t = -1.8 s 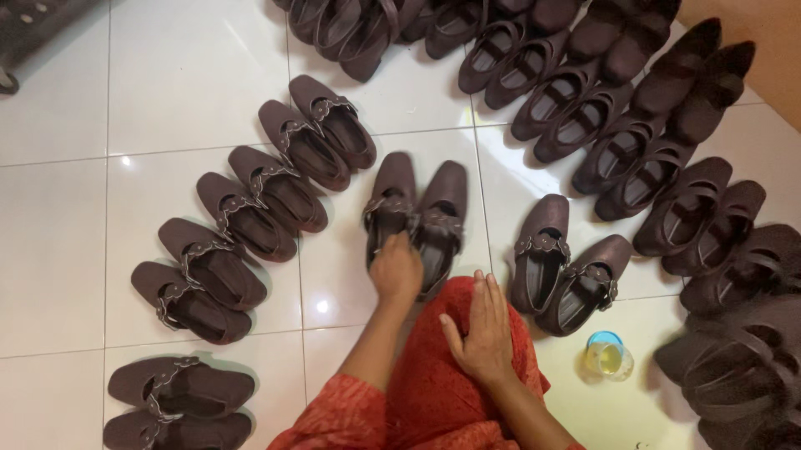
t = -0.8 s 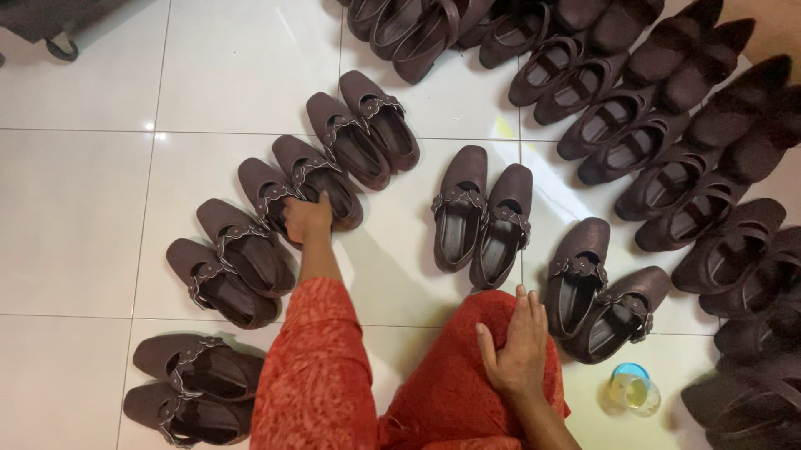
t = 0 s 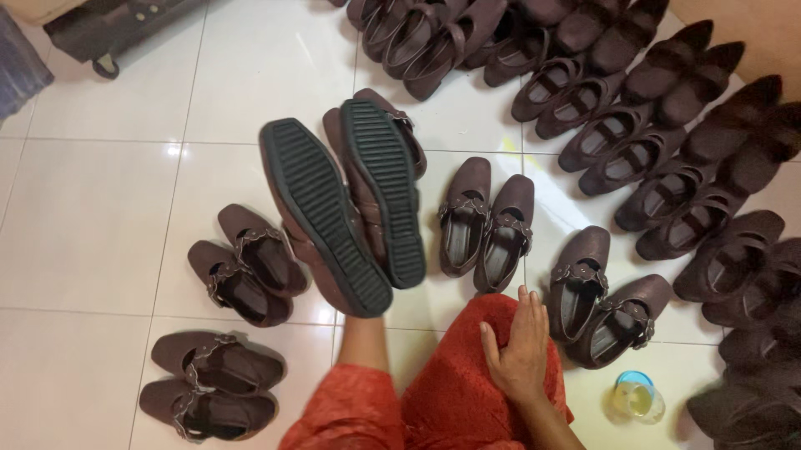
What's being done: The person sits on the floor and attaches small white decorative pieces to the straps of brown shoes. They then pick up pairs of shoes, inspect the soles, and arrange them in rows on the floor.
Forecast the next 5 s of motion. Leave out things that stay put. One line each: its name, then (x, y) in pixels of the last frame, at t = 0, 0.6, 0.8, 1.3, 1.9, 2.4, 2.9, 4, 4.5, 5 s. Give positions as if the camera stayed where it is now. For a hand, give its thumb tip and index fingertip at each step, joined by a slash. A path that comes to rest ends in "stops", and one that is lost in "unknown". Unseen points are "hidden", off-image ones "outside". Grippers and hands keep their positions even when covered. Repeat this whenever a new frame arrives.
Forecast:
pair of brown shoes with flower straps: (348, 206) (383, 195) (382, 197) (351, 196) (305, 193) (290, 197) stops
pair of brown shoes with flower straps: (248, 265) (248, 265) (248, 265) (248, 265) (248, 265) (248, 265) (250, 265) (383, 214) (388, 220) (343, 234)
left hand: (358, 217)/(374, 206) (397, 202)/(411, 192) (399, 203)/(414, 193) (368, 201)/(378, 194) (324, 198)/(316, 204) (288, 243)/(252, 259) (266, 262)/(256, 274) (389, 200)/(399, 185) (395, 207)/(405, 195) (343, 240)/(350, 232)
right hand: (485, 325)/(525, 292) (490, 323)/(530, 290) (491, 323)/(530, 291) (494, 324)/(535, 291) (500, 330)/(540, 296) (514, 328)/(552, 293) (511, 317)/(552, 284) (492, 305)/(534, 271) (488, 308)/(530, 274) (474, 312)/(523, 280)

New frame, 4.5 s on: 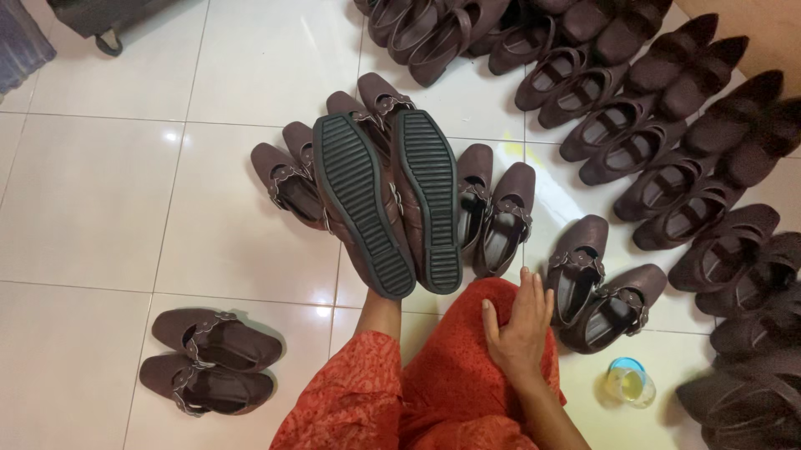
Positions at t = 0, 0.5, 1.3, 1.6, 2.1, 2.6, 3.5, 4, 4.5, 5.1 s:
pair of brown shoes with flower straps: (390, 202) (350, 214) (236, 242) stops
pair of brown shoes with flower straps: (210, 360) (210, 360) (210, 360) (210, 360) (217, 359) (357, 322) (373, 283) stops
pair of brown shoes with flower straps: (599, 288) (599, 288) (607, 285) (612, 288) (615, 282) (605, 287) (415, 265) (405, 278) (215, 343) (247, 304)
left hand: (395, 195)/(406, 184) (342, 228)/(350, 220) (246, 243)/(243, 255) (247, 258)/(231, 268) (250, 351)/(230, 371) (358, 354)/(350, 353) (440, 310)/(435, 301) (429, 308)/(416, 328) (241, 334)/(235, 348) (260, 295)/(252, 304)
right hand: (484, 299)/(527, 266) (471, 302)/(520, 271) (580, 309)/(664, 287) (586, 309)/(673, 289) (594, 304)/(673, 274) (595, 309)/(661, 267) (457, 308)/(466, 292) (437, 338)/(426, 315) (477, 331)/(518, 304) (500, 319)/(532, 287)

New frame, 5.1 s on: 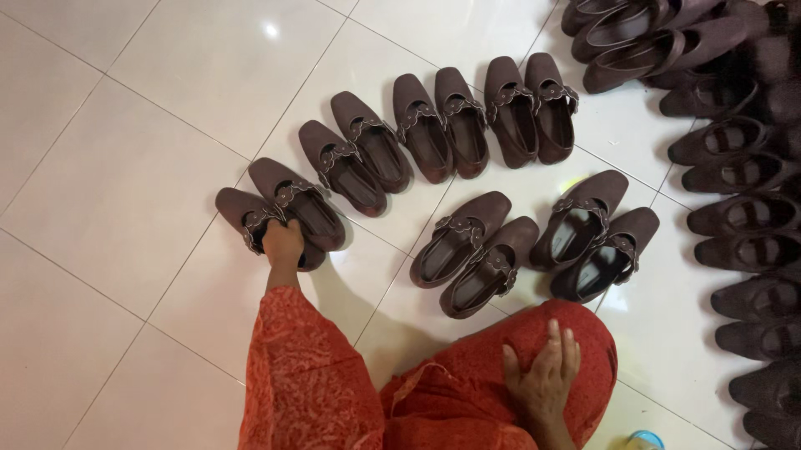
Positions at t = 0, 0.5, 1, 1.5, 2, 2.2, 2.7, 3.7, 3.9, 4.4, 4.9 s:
pair of brown shoes with flower straps: (474, 255) (474, 255) (474, 255) (474, 255) (474, 255) (474, 255) (474, 255) (458, 244) (480, 213) (539, 218) (539, 226)
pair of brown shoes with flower straps: (282, 215) (280, 205) (276, 208) (265, 212) (278, 210) (274, 212) (261, 212) (307, 218) stops
left hand: (292, 212)/(280, 218) (289, 203)/(274, 211) (266, 216)/(258, 225) (248, 221)/(243, 227) (269, 213)/(260, 230) (281, 210)/(254, 229) (238, 207)/(193, 225) (376, 253)/(382, 226) (425, 214)/(428, 191) (476, 212)/(478, 196) (469, 218)/(474, 208)
right hand: (503, 344)/(554, 331) (502, 346)/(548, 327) (499, 344)/(547, 322) (496, 342)/(543, 324) (480, 344)/(528, 325) (477, 345)/(522, 326) (458, 343)/(501, 321) (459, 333)/(519, 324) (475, 341)/(542, 340) (481, 331)/(551, 329) (466, 331)/(537, 326)

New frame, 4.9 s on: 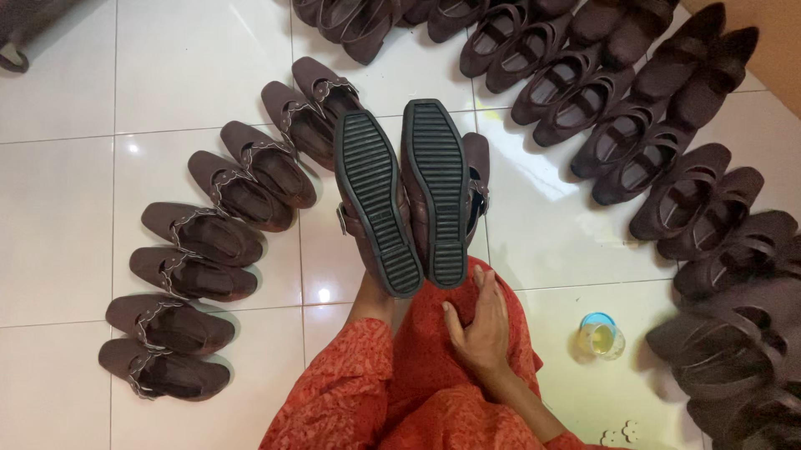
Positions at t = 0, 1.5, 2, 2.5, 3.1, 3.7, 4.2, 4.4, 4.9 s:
pair of brown shoes with flower straps: (476, 181) (476, 181) (476, 181) (476, 181) (476, 181) (476, 181) (427, 192) stops
pair of brown shoes with flower straps: (405, 198) (315, 303) (210, 358) (180, 379) (189, 443) (201, 418) stops
left hand: (390, 204)/(391, 191) (326, 302)/(314, 307) (240, 366)/(204, 365) (186, 380)/(173, 392) (210, 430)/outside (422, 231)/(408, 202) (399, 214)/(396, 220) (417, 230)/(406, 227) (420, 197)/(406, 192)
right hand: (444, 300)/(493, 258) (462, 274)/(510, 232) (477, 265)/(524, 223) (510, 276)/(568, 245) (471, 282)/(518, 241) (432, 302)/(472, 264) (418, 310)/(457, 271) stops

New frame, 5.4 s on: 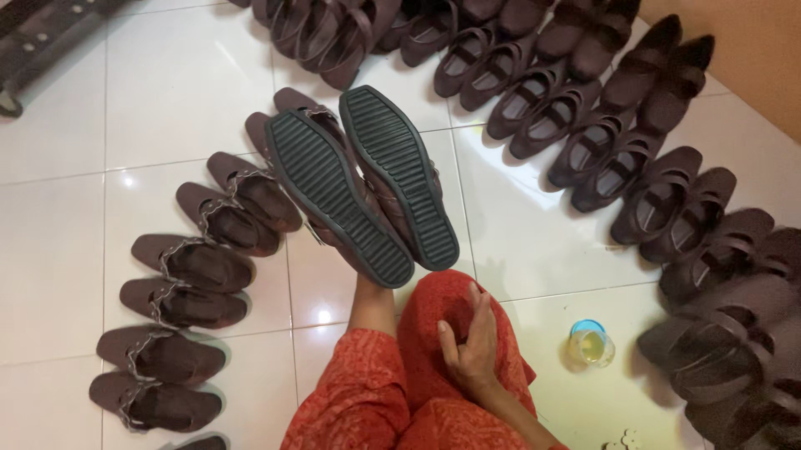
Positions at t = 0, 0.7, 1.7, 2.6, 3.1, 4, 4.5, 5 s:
pair of brown shoes with flower straps: (365, 188) (386, 195) (312, 309) (283, 317) stops
plain brown strap shoe: hidden hidden hidden (304, 25) (304, 25) (361, 74) (365, 78) (432, 222)
plain brown strap shoe: hidden hidden hidden (338, 40) (338, 40) (396, 82) (408, 84) (480, 183)
left hand: (399, 182)/(398, 175) (394, 194)/(396, 190) (331, 303)/(312, 324) (401, 275)/(348, 245) (388, 249)/(357, 217) (452, 323)/(424, 291) (449, 332)/(421, 298) (408, 292)/(388, 262)
right hand: (438, 313)/(487, 272) (444, 307)/(491, 265) (459, 291)/(500, 248) (400, 323)/(441, 285) (462, 306)/(510, 274) (360, 85)/(360, 9) (378, 97)/(379, 14) (458, 241)/(473, 168)

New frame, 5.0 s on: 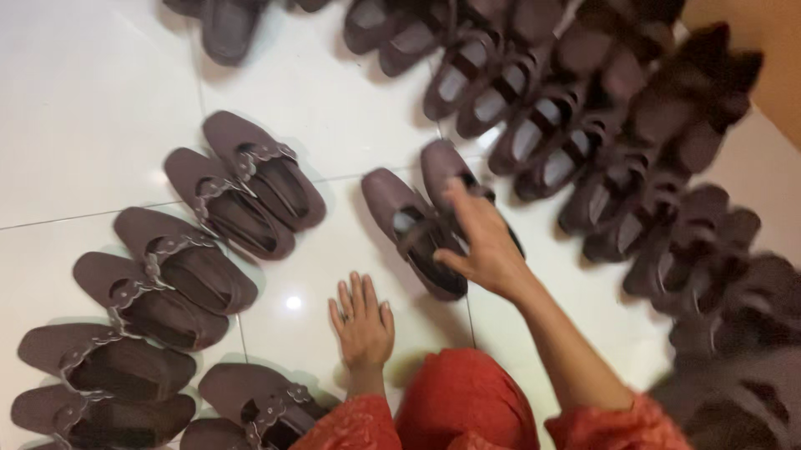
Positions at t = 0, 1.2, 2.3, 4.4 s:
plain brown strap shoe: (413, 234) (394, 230) stops
plain brown strap shoe: (469, 204) (485, 251) (495, 266) (396, 218)
plain brown strap shoe: (742, 424) (742, 424) (742, 424) (689, 406)
left hand: (386, 298)/(364, 267) (355, 274)/(338, 241) (347, 278)/(329, 243) unknown
right hand: (441, 252)/(458, 176) (514, 292)/(476, 268) (426, 291)/(478, 257) outside

